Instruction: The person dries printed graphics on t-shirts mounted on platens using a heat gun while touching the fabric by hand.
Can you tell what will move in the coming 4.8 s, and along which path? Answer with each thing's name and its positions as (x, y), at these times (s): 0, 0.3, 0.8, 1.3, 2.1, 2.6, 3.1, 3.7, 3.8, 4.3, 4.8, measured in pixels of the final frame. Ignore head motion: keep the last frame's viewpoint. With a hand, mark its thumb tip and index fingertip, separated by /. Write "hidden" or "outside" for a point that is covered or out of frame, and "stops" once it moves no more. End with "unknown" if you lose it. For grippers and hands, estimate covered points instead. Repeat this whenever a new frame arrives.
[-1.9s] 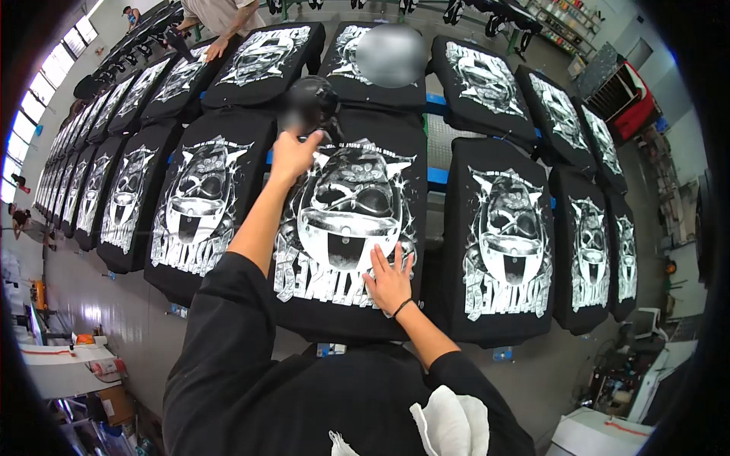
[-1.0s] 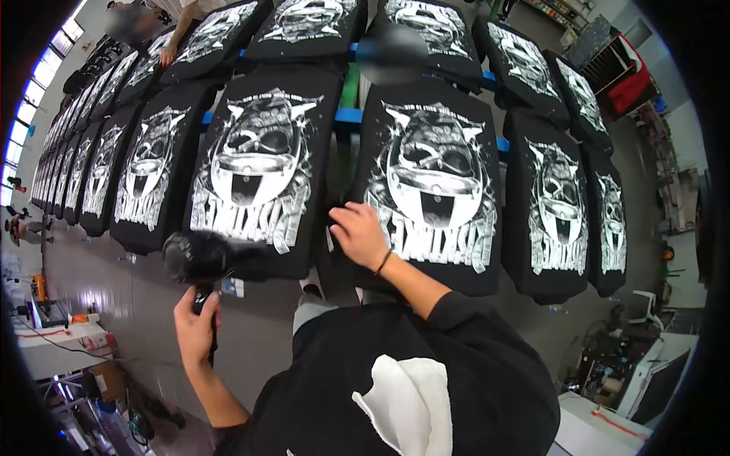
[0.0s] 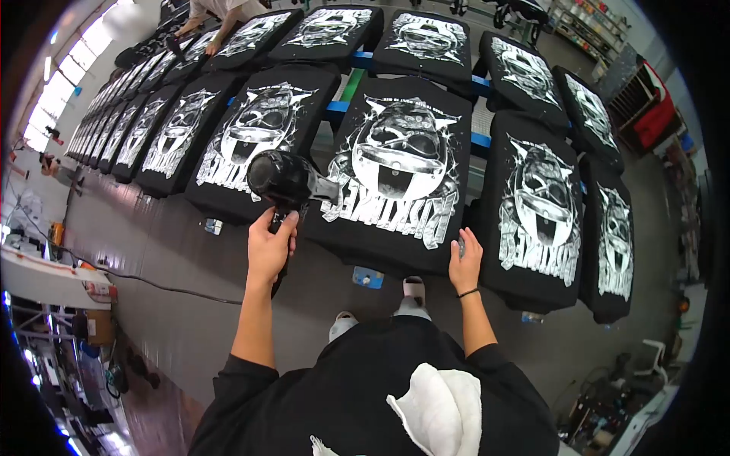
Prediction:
black heat gun: (284, 181) (303, 145) (301, 160) (299, 190) (317, 126) (310, 147) (308, 194) (337, 162) (340, 157) (326, 197) (342, 152)
left hand: (297, 214)/(295, 217) (318, 171)/(312, 179) (320, 185)/(316, 194) (320, 217)/(317, 228) (335, 150)/(326, 156) (332, 172)/(324, 177) (335, 223)/(328, 228) (361, 190)/(356, 199) (364, 188)/(356, 195) (352, 228)/(347, 237) (363, 184)/(356, 190)
right hand: (454, 243)/(462, 231) (458, 214)/(465, 198) (462, 199)/(466, 180) stops

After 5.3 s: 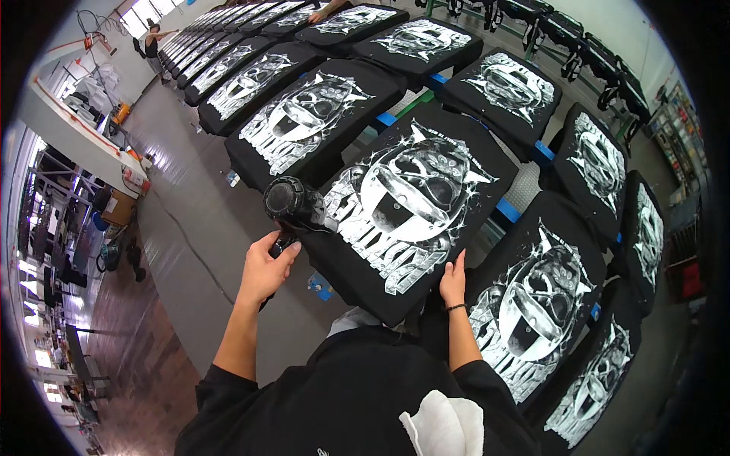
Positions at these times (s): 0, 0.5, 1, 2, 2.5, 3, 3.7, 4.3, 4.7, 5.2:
black heat gun: (294, 205) (325, 189) (332, 209) (332, 214) (334, 220) (350, 218) (342, 225) (347, 244) (366, 226) (401, 217)
left hand: (299, 244)/(294, 249) (325, 228)/(319, 234) (328, 250)/(324, 243) (326, 258)/(323, 250) (329, 263)/(323, 247) (341, 263)/(333, 246) (337, 268)/(333, 259) (337, 288)/(332, 273) (359, 270)/(355, 261) (390, 259)/(382, 243)

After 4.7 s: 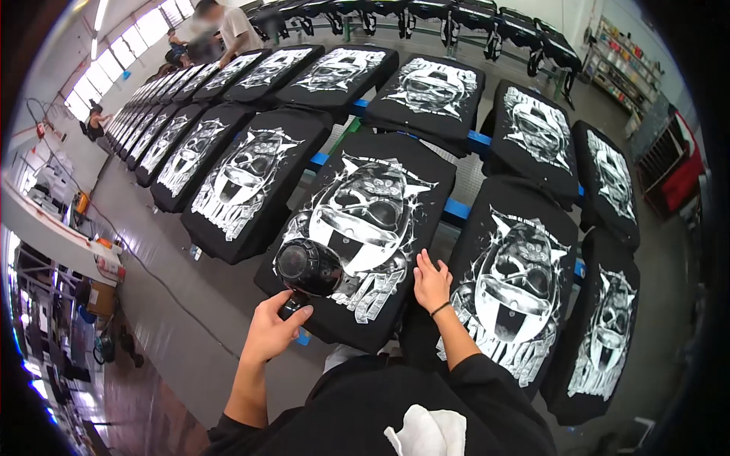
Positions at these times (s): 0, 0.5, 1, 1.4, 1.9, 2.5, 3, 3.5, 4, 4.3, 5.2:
black heat gun: (309, 269) (339, 252) (332, 258) (339, 259) (356, 259) (315, 269) (314, 280) (357, 264) (324, 262) (285, 274) (263, 261)
left hand: (313, 311)/(309, 303) (338, 293)/(330, 280) (332, 301)/(322, 290) (340, 299)/(334, 288) (353, 300)/(346, 289) (313, 308)/(307, 309) (310, 315)/(304, 315) (349, 302)/(344, 290) (323, 303)/(319, 296) (288, 312)/(285, 309) (265, 298)/(262, 296)
right hand: (416, 272)/(419, 256) (420, 271)/(419, 255) (421, 275)/(419, 252) (421, 277)/(419, 255) (424, 277)/(420, 254) (420, 267)/(419, 257) (419, 264)/(421, 256) (415, 290)/(416, 277) (375, 313)/(385, 288) (376, 317)/(385, 292) (350, 307)/(355, 283)

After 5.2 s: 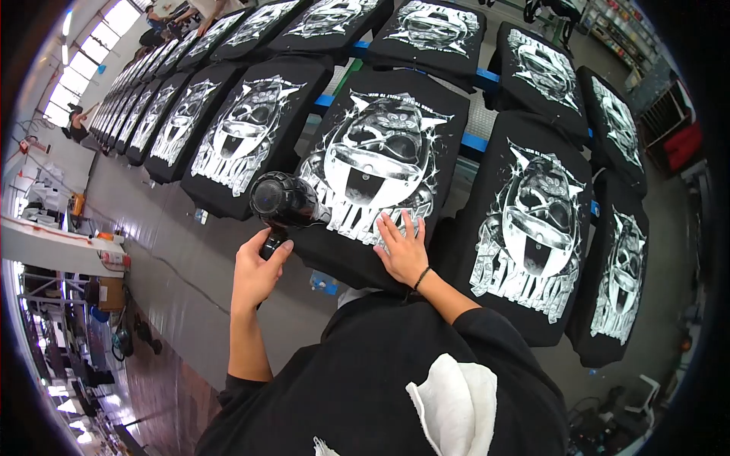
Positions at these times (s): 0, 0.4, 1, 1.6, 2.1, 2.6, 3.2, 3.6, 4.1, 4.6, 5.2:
black heat gun: (285, 203) (276, 151) (352, 148) (353, 147) (301, 127) (357, 118) (330, 122) (311, 103) (353, 127) (352, 121) (323, 81)
left hand: (291, 244)/(286, 243) (278, 188)/(276, 179) (338, 188)/(334, 176) (348, 185)/(345, 178) (299, 163)/(296, 156) (341, 152)/(338, 146) (320, 154)/(316, 150) (312, 132)/(310, 132) (344, 156)/(343, 154) (345, 153)/(341, 150) (320, 110)/(316, 112)
right hand: (378, 247)/(382, 220) (379, 216)/(394, 190) (405, 219)/(425, 200) (645, 225)/(610, 200) (632, 174)/(605, 149) (365, 226)/(368, 221) (388, 210)/(402, 186) (384, 218)/(395, 191) (397, 211)/(402, 194) (410, 210)/(413, 193) (384, 212)/(398, 188)

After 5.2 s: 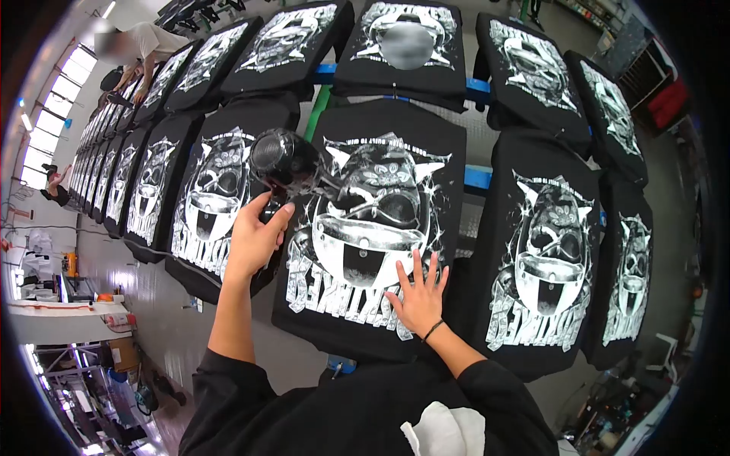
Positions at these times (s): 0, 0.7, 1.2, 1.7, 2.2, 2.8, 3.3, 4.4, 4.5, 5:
black heat gun: (287, 163) (274, 147) (229, 218) (243, 191) (272, 135) (286, 100) (339, 95) (437, 117) (448, 113) (427, 140)
left hand: (292, 208)/(288, 207) (278, 187)/(276, 191) (242, 255)/(241, 255) (253, 229)/(251, 234) (280, 171)/(275, 175) (290, 134)/(283, 134) (342, 134)/(334, 135) (434, 159)/(418, 151) (444, 153)/(426, 145) (426, 186)/(414, 183)

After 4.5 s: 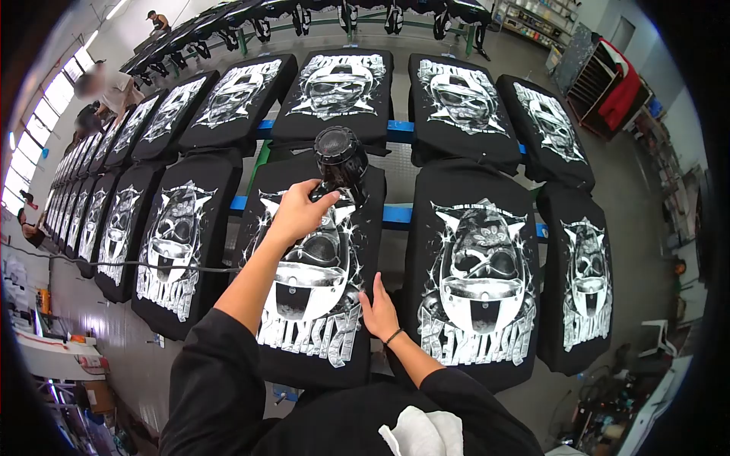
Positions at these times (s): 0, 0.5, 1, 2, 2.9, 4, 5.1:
black heat gun: (341, 160) (319, 186) (315, 206) (309, 267) (235, 205) (210, 183) (218, 186)
left hand: (337, 195)/(326, 190) (319, 225)/(313, 224) (305, 239)/(297, 229) (306, 312)/(300, 315) (237, 241)/(238, 237) (211, 214)/(212, 214) (221, 219)/(221, 211)
right hand: (359, 295)/(381, 271) (359, 312)/(380, 285) (367, 320)/(379, 299) (375, 319)/(385, 301) (308, 328)/(320, 300) (305, 325)/(318, 300) (305, 322)/(317, 296)

